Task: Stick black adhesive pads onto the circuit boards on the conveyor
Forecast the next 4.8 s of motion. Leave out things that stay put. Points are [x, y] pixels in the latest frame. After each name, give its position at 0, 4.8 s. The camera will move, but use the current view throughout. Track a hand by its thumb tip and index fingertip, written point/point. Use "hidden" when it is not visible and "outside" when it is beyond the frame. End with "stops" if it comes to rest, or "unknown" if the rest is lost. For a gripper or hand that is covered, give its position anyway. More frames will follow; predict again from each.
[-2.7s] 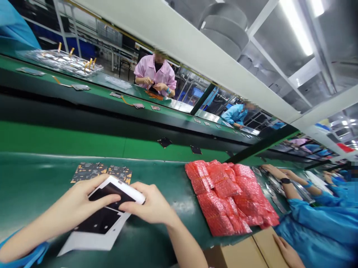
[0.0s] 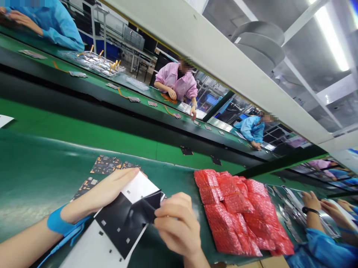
black adhesive pad: [148, 206] [162, 209]
right hand: [165, 221]/[155, 223] [173, 211]/[173, 217]

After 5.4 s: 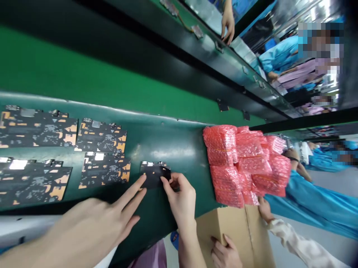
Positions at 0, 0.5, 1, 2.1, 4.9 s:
white backing sheet with black pads: hidden [50, 209] [56, 209] outside hidden
black adhesive pad: hidden hidden [94, 238] hidden [61, 259]
right hand: [165, 176]/[167, 182] [179, 177]/[185, 180] [153, 194]/[156, 170] [59, 156]/[68, 158] outside/[113, 238]

